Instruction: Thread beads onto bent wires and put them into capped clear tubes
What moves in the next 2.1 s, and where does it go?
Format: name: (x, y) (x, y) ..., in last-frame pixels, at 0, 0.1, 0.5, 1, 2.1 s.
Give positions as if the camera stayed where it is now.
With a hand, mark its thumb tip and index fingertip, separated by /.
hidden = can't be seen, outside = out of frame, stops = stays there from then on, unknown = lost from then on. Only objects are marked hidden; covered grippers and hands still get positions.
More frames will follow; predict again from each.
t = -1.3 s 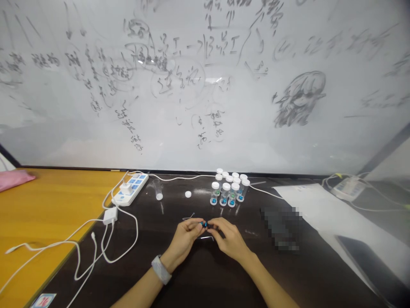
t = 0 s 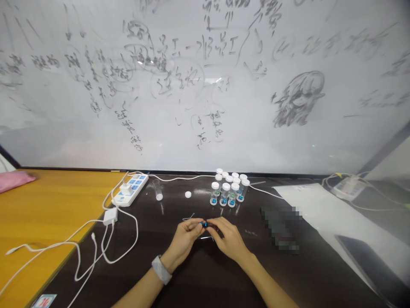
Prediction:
right hand: (210, 229)/(207, 223) (210, 231)/(207, 223) (211, 231)/(208, 222) (212, 228)/(208, 225) (210, 230)/(210, 231)

